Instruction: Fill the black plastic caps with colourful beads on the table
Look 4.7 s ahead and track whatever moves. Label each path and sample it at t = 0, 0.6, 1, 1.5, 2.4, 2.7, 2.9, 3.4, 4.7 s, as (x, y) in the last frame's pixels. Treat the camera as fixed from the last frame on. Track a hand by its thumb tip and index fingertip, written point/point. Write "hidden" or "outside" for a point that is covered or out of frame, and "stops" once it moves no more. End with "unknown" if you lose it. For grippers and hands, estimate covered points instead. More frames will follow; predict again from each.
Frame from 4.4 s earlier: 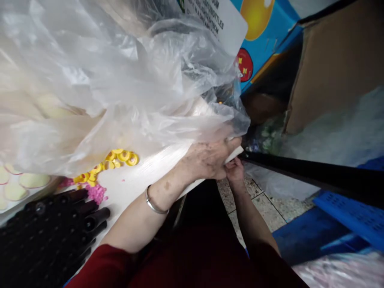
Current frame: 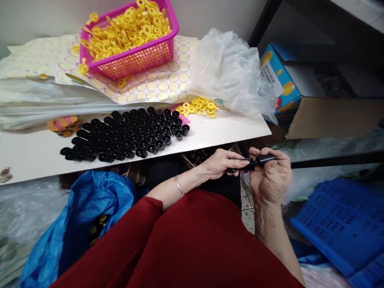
black plastic cap: (265, 160) (248, 162) (237, 161) (200, 129) (199, 125) stops
small black plastic piece: (241, 166) (229, 160) (226, 159) (196, 160) (229, 148) (228, 152) (225, 151) (229, 155) (239, 144)
black plastic cap: outside outside outside outside outside outside outside outside (259, 149)
left hand: (251, 164)/(247, 164) (236, 162)/(237, 159) (235, 158)/(233, 153) (204, 162)/(199, 154) (241, 156)/(234, 146) (241, 160)/(234, 151) (238, 157)/(232, 149) (241, 164)/(237, 155) (255, 156)/(247, 140)
right hand: (269, 160)/(271, 154) (232, 165)/(249, 155) (226, 171)/(236, 150) (200, 133)/(197, 124) unknown

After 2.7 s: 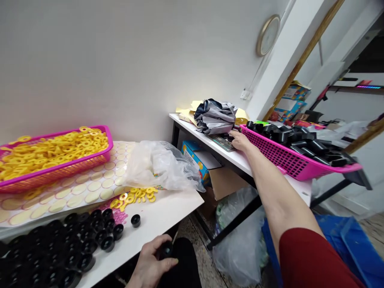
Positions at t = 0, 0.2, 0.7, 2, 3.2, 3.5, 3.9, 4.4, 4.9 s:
small black plastic piece: (166, 250) (162, 250) (167, 254) (166, 242) (160, 234) (158, 236) (160, 237) (158, 242) (169, 250)
black plastic cap: (232, 139) (232, 139) (233, 140) (182, 242) (173, 242) (174, 244) (176, 244) (177, 248) (188, 258)
left hand: (178, 256)/(173, 244) (175, 254)/(170, 243) (179, 263)/(176, 248) (176, 256)/(173, 232) (163, 234)/(161, 228) (163, 238)/(160, 227) (166, 240)/(164, 228) (164, 239)/(159, 233) (169, 246)/(172, 239)
right hand: (225, 133)/(226, 133) (225, 132)/(228, 135) (235, 135)/(232, 134) (184, 243)/(183, 230) (171, 249)/(176, 238) (170, 252)/(174, 240) (171, 253)/(174, 241) (174, 257)/(177, 244) (189, 263)/(189, 249)

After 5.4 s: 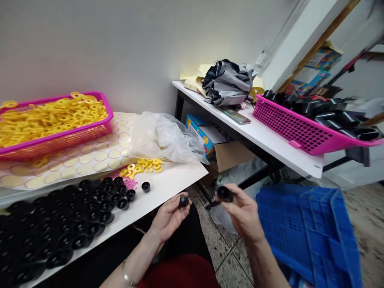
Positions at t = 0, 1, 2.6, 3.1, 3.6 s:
small black plastic piece: (184, 201) (201, 208) (214, 199) (213, 185) (214, 192)
black plastic cap: (224, 194) (208, 209) hidden hidden outside
left hand: (185, 198)/(188, 194) (205, 200)/(206, 200) (224, 198)/(219, 189) (224, 195)/(214, 180) (218, 191)/(215, 183)
right hand: (222, 204)/(224, 191) (209, 213)/(207, 202) outside unknown

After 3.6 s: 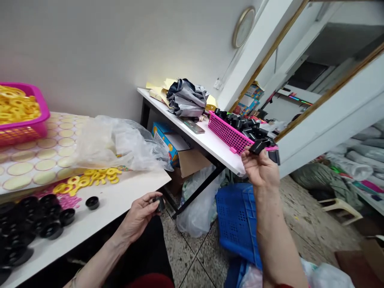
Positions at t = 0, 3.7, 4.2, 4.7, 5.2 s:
left hand: (160, 202)/(162, 194) (110, 269)/(108, 271) (103, 273)/(106, 273) (108, 277)/(109, 273) (89, 251)/(93, 246)

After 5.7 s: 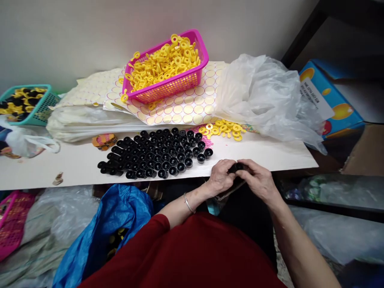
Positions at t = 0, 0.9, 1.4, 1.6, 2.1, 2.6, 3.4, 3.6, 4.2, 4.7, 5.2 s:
black plastic cap: (236, 167) (234, 160) (232, 163) (230, 161) (234, 159) (231, 162) (232, 161) (232, 161) (232, 161) (232, 159) (231, 157)
clear plastic bag of colourful beads: (267, 100) (265, 94) (268, 103) (276, 110) (276, 109) (276, 106) (306, 106) (301, 111) (302, 108) (296, 108) (296, 108)
left hand: (235, 173)/(238, 166) (234, 168)/(235, 161) (236, 168)/(235, 160) (235, 167)/(234, 158) (236, 168)/(235, 159) (244, 163)/(238, 150) (243, 133)/(246, 134) (245, 135)/(245, 139) (249, 122)/(248, 121) (248, 142)/(247, 139) (232, 166)/(235, 155)
right hand: (235, 168)/(235, 163) (253, 130)/(247, 127) (262, 125)/(260, 122) (257, 139)/(256, 129) (242, 193)/(242, 185) (270, 131)/(271, 121) (312, 128)/(311, 107) unknown

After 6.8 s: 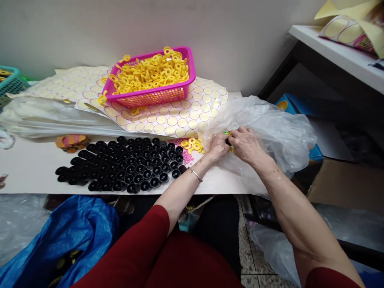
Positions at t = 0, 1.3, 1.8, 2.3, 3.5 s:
black plastic cap: (228, 141) (223, 142) (224, 142) (225, 142) (228, 164)
small pink scoop: hidden (235, 134) (235, 137) (235, 141) (240, 146)
left hand: (228, 146)/(232, 142) (221, 147)/(226, 144) (221, 148)/(224, 144) (224, 146)/(227, 142) (233, 171)/(234, 160)
right hand: (234, 141)/(229, 144) (233, 135)/(235, 135) (236, 141)/(232, 144) (231, 141)/(232, 140) (237, 146)/(236, 144)

